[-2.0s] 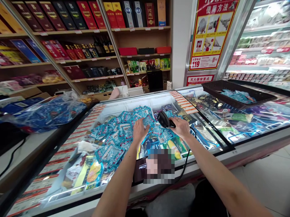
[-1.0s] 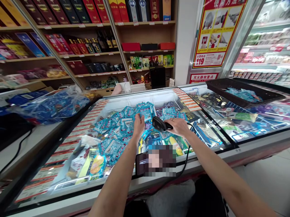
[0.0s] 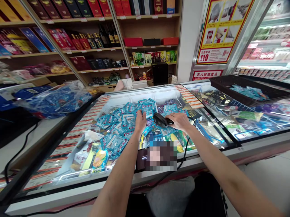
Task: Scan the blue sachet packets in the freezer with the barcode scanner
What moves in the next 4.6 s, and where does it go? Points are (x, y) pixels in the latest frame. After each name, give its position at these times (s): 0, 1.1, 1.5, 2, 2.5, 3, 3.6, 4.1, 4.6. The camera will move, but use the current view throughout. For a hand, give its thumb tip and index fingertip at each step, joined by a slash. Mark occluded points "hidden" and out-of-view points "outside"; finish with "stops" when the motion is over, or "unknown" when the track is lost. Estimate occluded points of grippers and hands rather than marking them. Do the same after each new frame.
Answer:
black barcode scanner: (162, 120) (170, 112) (172, 111) (171, 111) (171, 111) (168, 113) (167, 116) (169, 112) (175, 107)
blue sachet packet: (147, 112) (141, 112) hidden hidden hidden hidden hidden hidden hidden
blue sachet packet: hidden hidden hidden (157, 120) (157, 115) (153, 112) (153, 112) (151, 112) hidden
left hand: (145, 113)/(144, 111) (142, 114)/(136, 109) (158, 120)/(156, 116) (160, 122)/(159, 117) (157, 119)/(154, 114) (151, 115)/(148, 111) (151, 116)/(149, 111) (149, 115)/(147, 108) (153, 116)/(154, 115)
right hand: (169, 123)/(167, 118) (174, 118)/(175, 111) (176, 116)/(177, 111) (176, 117)/(176, 111) (176, 117)/(176, 111) (173, 118)/(173, 112) (172, 120)/(171, 114) (174, 118)/(174, 112) (179, 114)/(181, 108)

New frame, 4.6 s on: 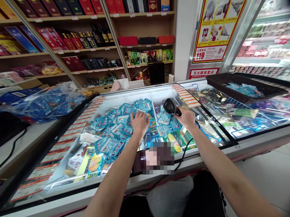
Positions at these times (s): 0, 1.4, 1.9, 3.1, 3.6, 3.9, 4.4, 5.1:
black barcode scanner: (171, 107) (171, 108) (171, 108) (164, 116) (164, 115) (164, 115) (166, 112) (169, 109)
blue sachet packet: hidden (160, 116) (156, 115) (147, 109) (148, 109) (148, 109) (143, 109) hidden
left hand: (149, 117)/(150, 116) (159, 120)/(158, 112) (156, 118)/(153, 112) (144, 111)/(147, 107) (145, 111)/(148, 107) (145, 112)/(147, 107) (143, 112)/(143, 107) (152, 113)/(153, 110)
right hand: (175, 114)/(177, 108) (174, 115)/(176, 109) (174, 115)/(176, 109) (170, 120)/(169, 114) (170, 120)/(169, 114) (170, 120)/(169, 114) (171, 118)/(171, 111) (174, 115)/(174, 109)

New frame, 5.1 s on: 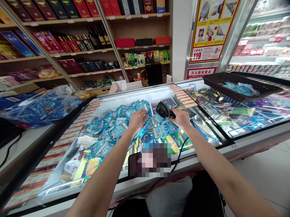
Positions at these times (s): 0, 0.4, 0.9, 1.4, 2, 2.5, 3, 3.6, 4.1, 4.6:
black barcode scanner: (165, 111) (164, 111) (164, 112) (163, 114) (161, 117) (161, 118) (164, 112) (166, 110) stops
blue sachet packet: hidden (154, 117) (149, 114) (144, 112) (144, 112) (144, 111) (143, 110) (143, 109) hidden hidden
left hand: (148, 115)/(149, 112) (154, 120)/(153, 112) (146, 115)/(145, 110) (143, 112)/(139, 110) (142, 112)/(139, 109) unknown
right hand: (170, 117)/(170, 111) (169, 117)/(169, 111) (168, 118)/(169, 112) (167, 119)/(168, 113) (167, 122)/(166, 115) (166, 122)/(166, 116) (169, 118)/(169, 111) (170, 116)/(171, 110) stops

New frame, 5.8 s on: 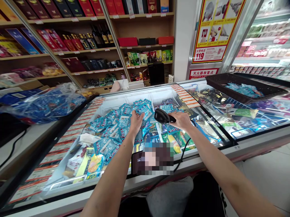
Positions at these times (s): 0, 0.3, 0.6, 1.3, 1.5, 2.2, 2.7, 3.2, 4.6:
black barcode scanner: (164, 116) (163, 118) (163, 117) (168, 110) (168, 109) (175, 104) (175, 104) (175, 103) (165, 114)
blue sachet packet: hidden hidden hidden hidden hidden hidden hidden (170, 113) (151, 110)
right hand: (169, 121)/(168, 115) (169, 122)/(168, 116) (169, 122)/(168, 116) (173, 116)/(173, 110) (173, 116)/(174, 109) (177, 112)/(180, 106) (177, 110)/(180, 106) (177, 110)/(180, 105) (171, 119)/(170, 112)

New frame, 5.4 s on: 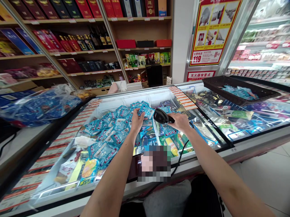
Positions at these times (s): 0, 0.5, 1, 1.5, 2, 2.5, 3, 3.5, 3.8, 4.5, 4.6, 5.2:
black barcode scanner: (163, 117) (172, 106) (173, 106) (172, 106) (171, 106) (166, 113) (163, 116) (162, 117) (162, 117) (162, 117) (162, 117) (167, 110)
blue sachet packet: hidden hidden hidden (163, 123) (157, 117) (152, 115) (151, 113) stops
left hand: (145, 112)/(141, 109) (145, 113)/(141, 108) (159, 124)/(161, 120) (165, 125)/(162, 120) (160, 122)/(154, 112) (153, 116)/(152, 115) (153, 117)/(149, 111) (152, 118)/(148, 120) (151, 117)/(149, 119) (152, 117)/(150, 115) (152, 117)/(150, 115) (152, 117)/(144, 108)
right hand: (168, 122)/(167, 116) (175, 113)/(178, 107) (174, 113)/(178, 108) (174, 113)/(177, 108) (174, 114)/(177, 108) (171, 119)/(171, 112) (169, 121)/(168, 115) (168, 122)/(167, 115) (168, 122)/(167, 116) (167, 123)/(166, 116) (167, 123)/(166, 116) (172, 116)/(173, 110)

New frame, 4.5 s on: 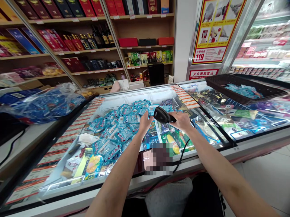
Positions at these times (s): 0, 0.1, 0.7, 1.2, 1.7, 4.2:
black barcode scanner: (164, 115) (164, 115) (169, 108) (174, 105) (177, 103) (165, 115)
left hand: (154, 115)/(152, 113) (154, 115)/(152, 113) (154, 115)/(146, 107) (148, 115)/(150, 105) (155, 116)/(155, 116) (149, 111)/(147, 107)
right hand: (169, 121)/(168, 114) (169, 121)/(168, 114) (174, 114)/(175, 109) (177, 112)/(179, 107) (179, 110)/(182, 106) (171, 120)/(170, 114)

